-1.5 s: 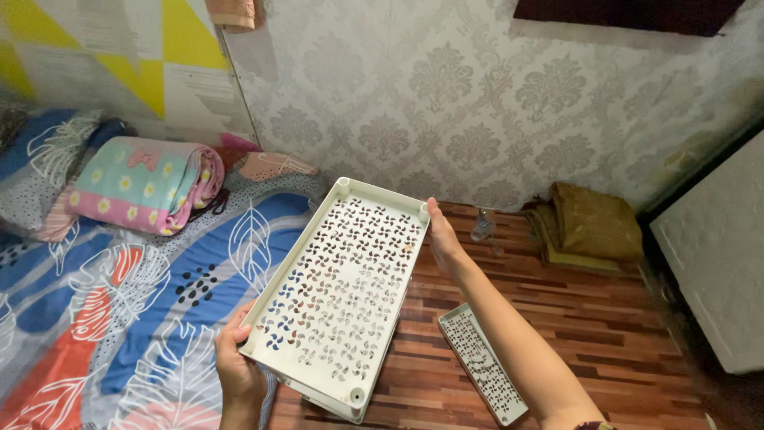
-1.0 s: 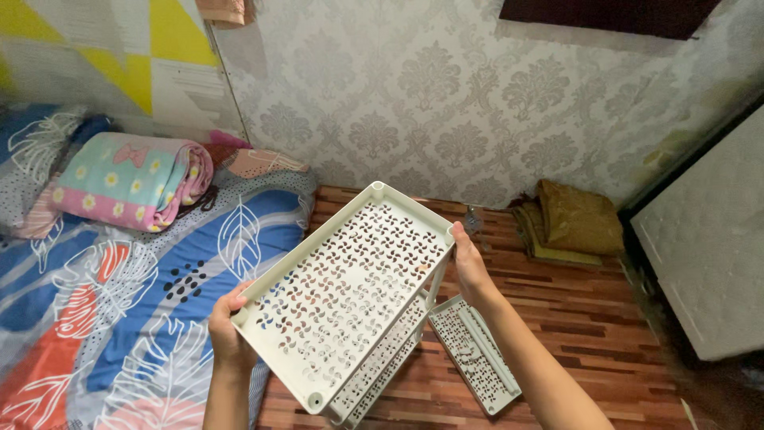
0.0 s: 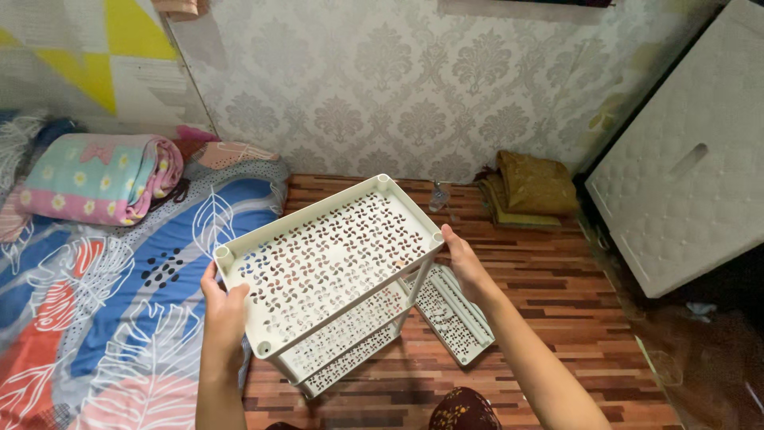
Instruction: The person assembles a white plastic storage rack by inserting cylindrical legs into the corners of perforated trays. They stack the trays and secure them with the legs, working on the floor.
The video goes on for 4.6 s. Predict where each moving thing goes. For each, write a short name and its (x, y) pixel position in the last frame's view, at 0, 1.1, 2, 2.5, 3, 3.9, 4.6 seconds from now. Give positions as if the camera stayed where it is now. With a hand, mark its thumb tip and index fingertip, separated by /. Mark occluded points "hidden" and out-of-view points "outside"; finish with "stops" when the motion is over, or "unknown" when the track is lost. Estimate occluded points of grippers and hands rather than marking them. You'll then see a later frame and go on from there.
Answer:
white plastic tiered storage rack: (332, 270) (335, 253) stops
left hand: (243, 287)/(221, 261) (251, 254)/(224, 231) (247, 255)/(226, 230) (248, 257)/(227, 231) stops
right hand: (444, 229)/(424, 236) (458, 160)/(448, 202) (443, 175)/(439, 211) (437, 174)/(434, 209) (439, 166)/(435, 200) (425, 178)/(426, 208) (423, 174)/(424, 203)

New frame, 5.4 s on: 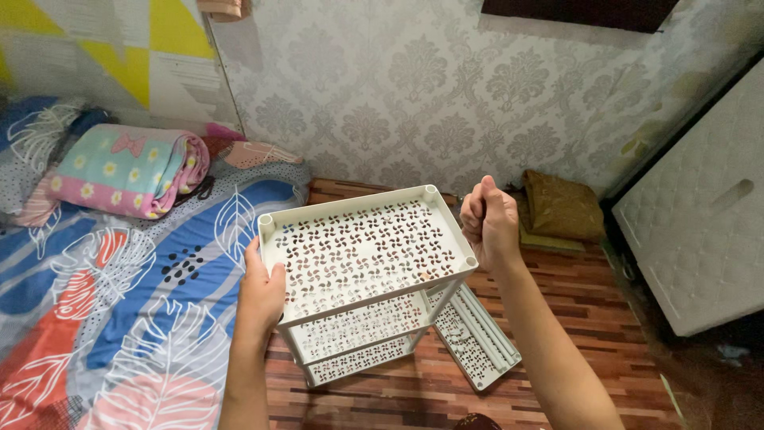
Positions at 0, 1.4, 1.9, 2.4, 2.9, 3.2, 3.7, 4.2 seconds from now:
white plastic tiered storage rack: (364, 264) (373, 255) (376, 255) (377, 259) (375, 258) (374, 260) (370, 263) (349, 279)
left hand: (277, 265)/(259, 236) (283, 297)/(294, 308) (269, 275)/(277, 259) (283, 274)/(281, 255) (279, 280)/(279, 256) (277, 281)/(278, 256) (272, 292)/(270, 275) (415, 375)/(422, 361)
right hand: (488, 182)/(480, 216) (471, 281)/(462, 289) (515, 242)/(509, 253) (497, 218)/(493, 260) (496, 212)/(488, 256) (488, 228)/(480, 262) (517, 262)/(503, 292) (509, 314)/(500, 336)

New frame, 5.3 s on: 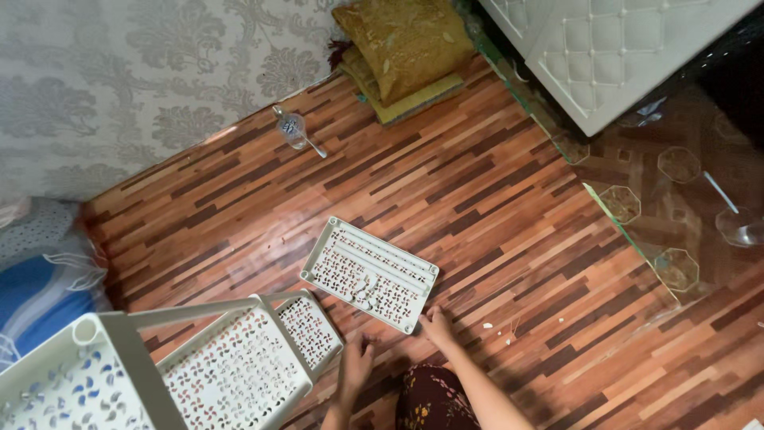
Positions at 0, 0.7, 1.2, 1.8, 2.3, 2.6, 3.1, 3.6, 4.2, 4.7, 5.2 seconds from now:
white plastic tiered storage rack: (143, 376) (143, 376) (143, 376) (143, 376) (115, 368) (135, 365) (140, 392) (179, 376) (177, 379) (167, 374) (187, 372)
white cylindrical plastic leg: hidden (380, 262) (375, 262) (338, 228) (84, 333) outside hidden hidden hidden hidden hidden
left hand: (372, 342)/(374, 335) (368, 340)/(369, 333) (375, 331)/(377, 321) outside outside outside outside outside outside outside outside
right hand: (414, 308)/(423, 310) (421, 289)/(420, 286) (410, 284)/(415, 277) (390, 203)/(386, 186) unknown

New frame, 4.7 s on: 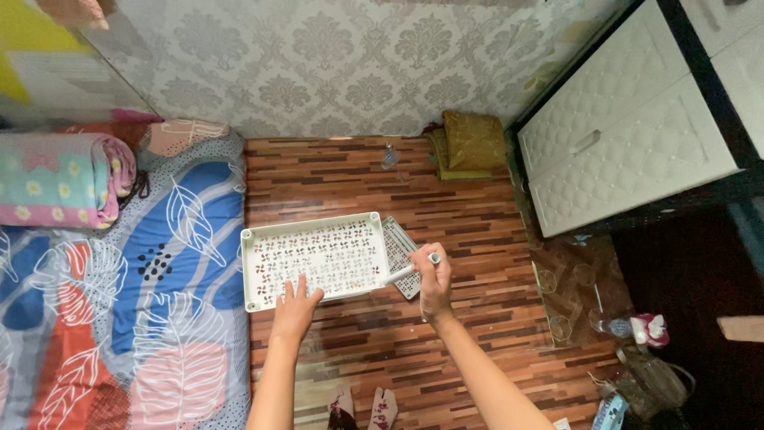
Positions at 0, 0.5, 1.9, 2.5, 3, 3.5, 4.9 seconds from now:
white cylindrical plastic leg: (408, 270) (407, 280) (399, 281) (400, 284) stops
left hand: (306, 304)/(318, 294) (293, 307)/(314, 280) stops
right hand: (421, 253)/(420, 264) (412, 264)/(408, 280) (395, 269)/(399, 286) (409, 262)/(403, 288) (407, 269)/(406, 281) (408, 260)/(403, 283) (396, 267)/(396, 281)

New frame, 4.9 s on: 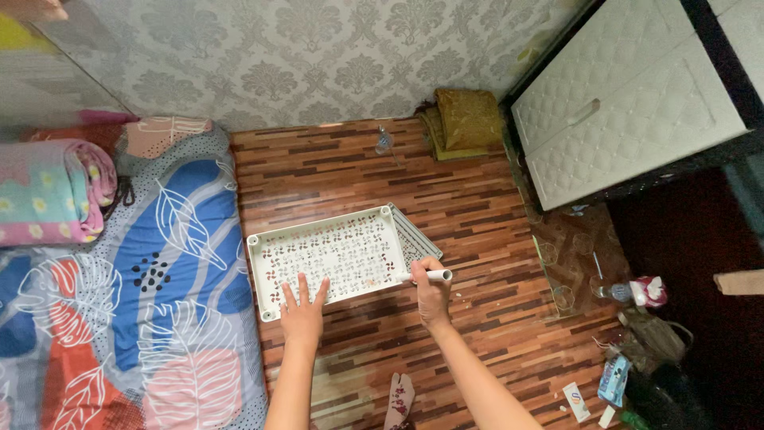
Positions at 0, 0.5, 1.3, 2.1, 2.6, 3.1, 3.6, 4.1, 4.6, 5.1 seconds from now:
right hand: (415, 262)/(416, 277) (434, 253)/(430, 281) (415, 255)/(417, 277) (416, 261)/(417, 276) (434, 253)/(429, 280) (419, 262)/(429, 287) (411, 256)/(411, 278) (410, 256)/(409, 279) (412, 266)/(415, 275) (428, 256)/(425, 284)

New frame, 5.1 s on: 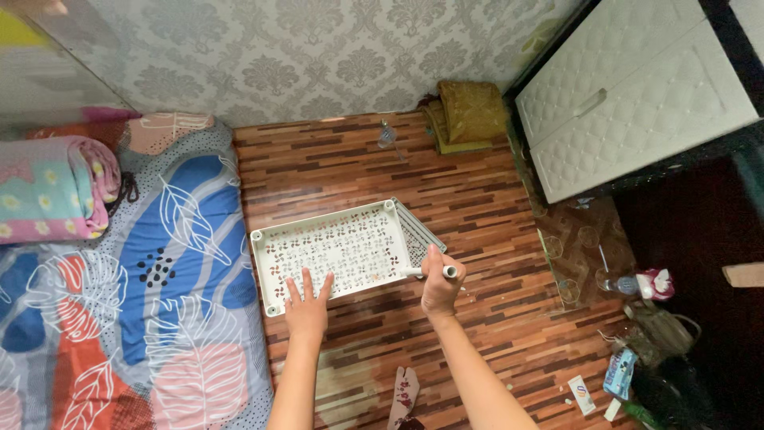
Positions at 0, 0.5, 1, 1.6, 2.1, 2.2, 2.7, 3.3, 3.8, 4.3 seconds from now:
right hand: (434, 247)/(431, 275) (423, 257)/(436, 278) (434, 248)/(425, 270) (419, 262)/(430, 282) (438, 252)/(429, 268) (441, 248)/(430, 271) (425, 261)/(436, 281) (434, 250)/(432, 266) (434, 250)/(437, 276) (429, 257)/(431, 265)

